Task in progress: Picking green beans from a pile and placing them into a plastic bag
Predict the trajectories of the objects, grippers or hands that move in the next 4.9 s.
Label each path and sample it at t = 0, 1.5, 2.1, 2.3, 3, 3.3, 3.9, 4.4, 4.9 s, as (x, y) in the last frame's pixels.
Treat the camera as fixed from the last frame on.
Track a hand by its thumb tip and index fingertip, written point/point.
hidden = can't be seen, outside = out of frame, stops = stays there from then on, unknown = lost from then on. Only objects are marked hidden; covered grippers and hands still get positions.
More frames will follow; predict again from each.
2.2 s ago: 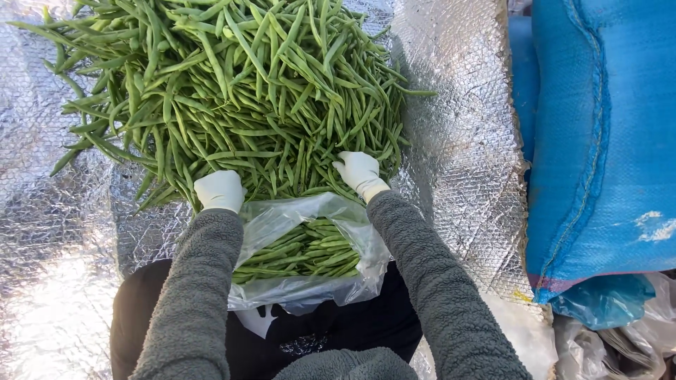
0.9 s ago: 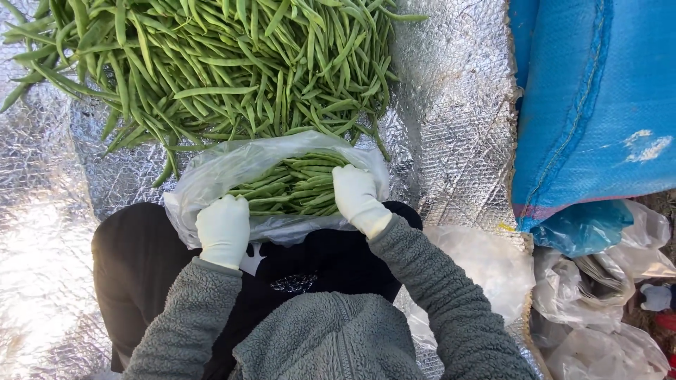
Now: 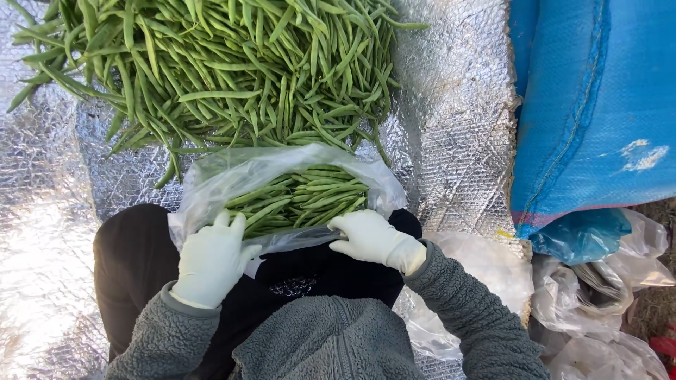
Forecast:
long curved green bean: (220, 95) (220, 95) (220, 95) (220, 95) (225, 103) (230, 114) (237, 165) hidden hidden
green bean: hidden hidden hidden hidden hidden (355, 78) (357, 144) hidden hidden
left hand: (253, 248)/(236, 228) (150, 55)/(158, 67) (240, 211)/(234, 225) (223, 217)/(224, 222) (270, 136)/(256, 108) (254, 123)/(252, 114) (186, 170)/(201, 160) (220, 214)/(224, 216) (271, 220)/(283, 195)
right hand: (335, 247)/(339, 233) (369, 114)/(355, 106) (333, 179)/(330, 183) (331, 187)/(328, 184) (353, 89)/(358, 87) (353, 93)/(362, 83) (359, 173)/(349, 172) (342, 176)/(341, 179) (327, 230)/(302, 182)

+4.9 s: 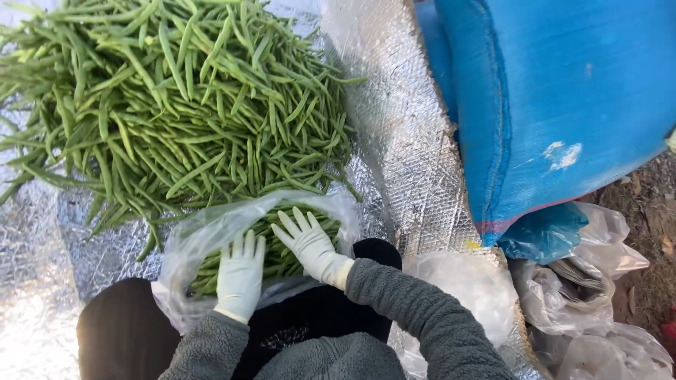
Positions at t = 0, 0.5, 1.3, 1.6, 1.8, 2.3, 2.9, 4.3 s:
green bean: hidden hidden hidden hidden (271, 171) (277, 144) (337, 217) hidden
left hand: (253, 266)/(261, 240) (258, 297)/(249, 260) (199, 183)/(203, 187) (187, 181)/(191, 187) (184, 180)/(189, 185) (155, 200)/(155, 192) (271, 272)/(276, 261) (190, 182)/(191, 182)
right hand: (309, 266)/(277, 225) (297, 272)/(280, 246) (288, 187)/(295, 174) (288, 179)/(290, 174) (282, 174)/(283, 172) (299, 152)/(291, 150) (332, 239)/(327, 234) (288, 137)/(290, 127)

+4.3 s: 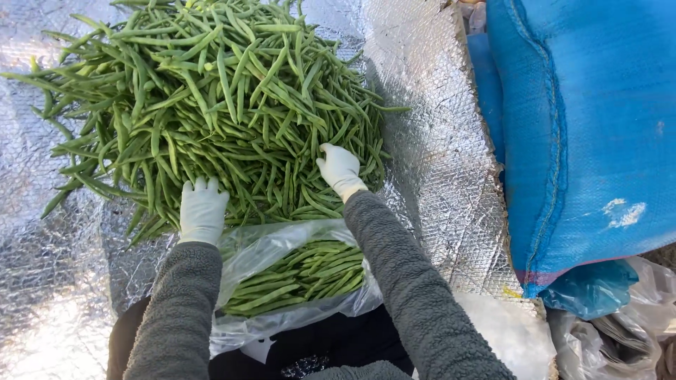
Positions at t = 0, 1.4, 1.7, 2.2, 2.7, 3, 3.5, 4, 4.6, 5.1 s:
green bean: hidden hidden hidden hidden hidden (320, 148) (345, 207) hidden hidden hidden
left hand: (219, 198)/(220, 197) (309, 297)/(313, 278) (277, 277)/(281, 279) (287, 279)/(289, 263) (252, 176)/(251, 170) (237, 171)/(229, 173) (228, 268)/(236, 253) (237, 283)/(241, 281) (242, 235)/(241, 230) (250, 217)/(240, 219)
right hand: (318, 159)/(320, 149) (359, 267)/(345, 266) (352, 259)/(347, 258) (333, 232)/(327, 229) (312, 166)/(307, 155) (312, 167)/(320, 163) (355, 237)/(342, 224) (345, 240)/(343, 243) (355, 196)/(344, 192) (332, 201)/(335, 192)

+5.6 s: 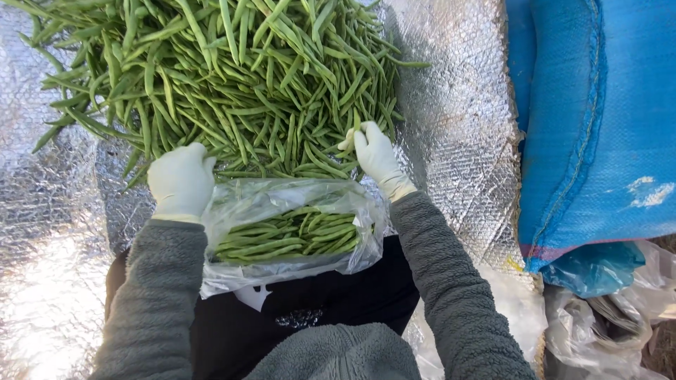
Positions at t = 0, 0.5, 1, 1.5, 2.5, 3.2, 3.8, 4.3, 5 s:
left hand: (211, 164)/(200, 163) (276, 246)/(276, 244) (278, 251)/(280, 238) (203, 179)/(205, 182) (226, 228)/(226, 226) (245, 245)/(245, 239) (241, 185)/(240, 181) (310, 172)/(305, 151) (268, 236)/(275, 227)
right hand: (351, 136)/(350, 134) (322, 232)/(319, 231) (332, 205)/(330, 202) (330, 179)/(339, 165) (335, 240)/(332, 240) (340, 216)/(338, 218) (324, 167)/(335, 162) (314, 174)/(315, 167) (311, 227)/(313, 219)

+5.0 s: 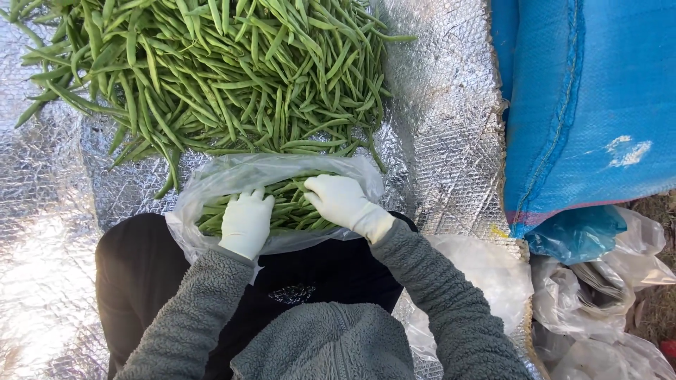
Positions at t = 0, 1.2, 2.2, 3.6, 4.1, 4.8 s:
left hand: (266, 208)/(272, 199) (263, 135)/(256, 127) (185, 218)/(195, 207) (254, 255)/(254, 245) (256, 149)/(249, 152) (265, 137)/(257, 148)
right hand: (308, 195)/(310, 189) (332, 122)/(327, 114) (372, 155)/(358, 144) (310, 216)/(302, 214) (321, 151)/(320, 149) (321, 138)/(327, 135)

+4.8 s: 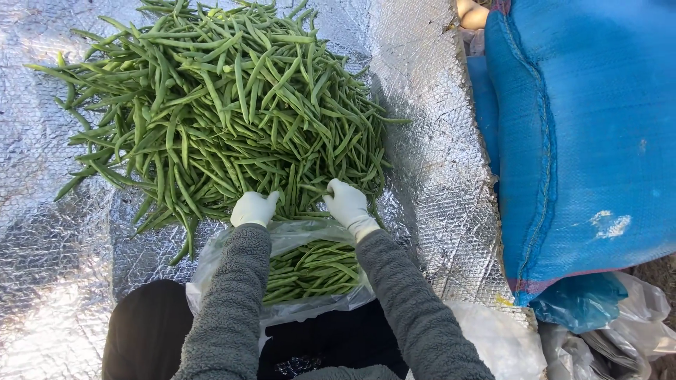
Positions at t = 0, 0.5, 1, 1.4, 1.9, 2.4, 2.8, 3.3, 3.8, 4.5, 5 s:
green bean: (314, 189) (376, 196) (384, 204) hidden hidden hidden hidden hidden hidden hidden hidden
green bean: hidden hidden hidden hidden hidden hidden (330, 181) (367, 171) hidden hidden hidden
left hand: (277, 196)/(269, 207) (269, 201)/(269, 197) (216, 249)/(229, 245) (230, 273)/(232, 274) (248, 216)/(244, 217) (270, 190)/(264, 198) (262, 191)/(259, 194) (197, 223)/(202, 219) (233, 268)/(240, 260) (243, 231)/(243, 227) (273, 201)/(261, 204)
right hand: (326, 197)/(331, 194) (365, 209)/(366, 210) (371, 218)/(367, 216) (329, 253)/(330, 248) (349, 201)/(346, 201) (340, 207)/(335, 197) (338, 195)/(340, 190) (367, 179)/(357, 169) (311, 248)/(299, 242) (351, 203)/(346, 199) (339, 212)/(339, 200)

